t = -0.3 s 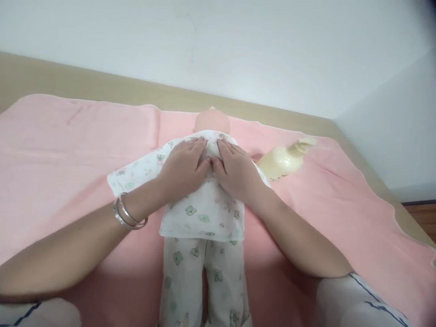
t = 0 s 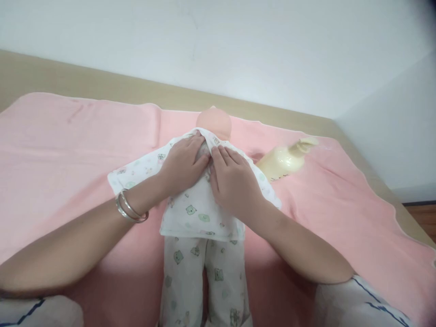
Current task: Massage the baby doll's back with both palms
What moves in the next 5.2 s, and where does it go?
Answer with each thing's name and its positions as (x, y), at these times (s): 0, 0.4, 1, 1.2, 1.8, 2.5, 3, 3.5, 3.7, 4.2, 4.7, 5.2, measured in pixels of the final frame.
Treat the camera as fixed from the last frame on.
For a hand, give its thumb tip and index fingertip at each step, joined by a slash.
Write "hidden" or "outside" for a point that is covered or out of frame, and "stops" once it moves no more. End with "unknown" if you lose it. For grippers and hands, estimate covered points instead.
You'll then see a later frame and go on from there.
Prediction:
left hand: (207, 152)/(208, 149) (205, 153)/(206, 138) (206, 153)/(207, 138) (206, 153)/(206, 139) (207, 157)/(208, 143) unknown
right hand: (212, 168)/(213, 148) (214, 159)/(215, 139) (214, 159)/(214, 139) (213, 160)/(215, 140) (214, 159)/(218, 138) (215, 167)/(213, 148) (215, 156)/(218, 138) (214, 164)/(215, 146) (213, 162)/(213, 144) (213, 159)/(217, 138) (216, 158)/(212, 148) (215, 157)/(216, 138)

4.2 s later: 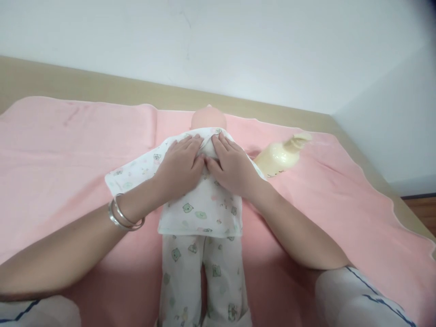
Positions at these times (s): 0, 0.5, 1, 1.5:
right hand: (208, 158)/(212, 137) (211, 156)/(207, 147) (210, 155)/(212, 137) (211, 155)/(212, 137)

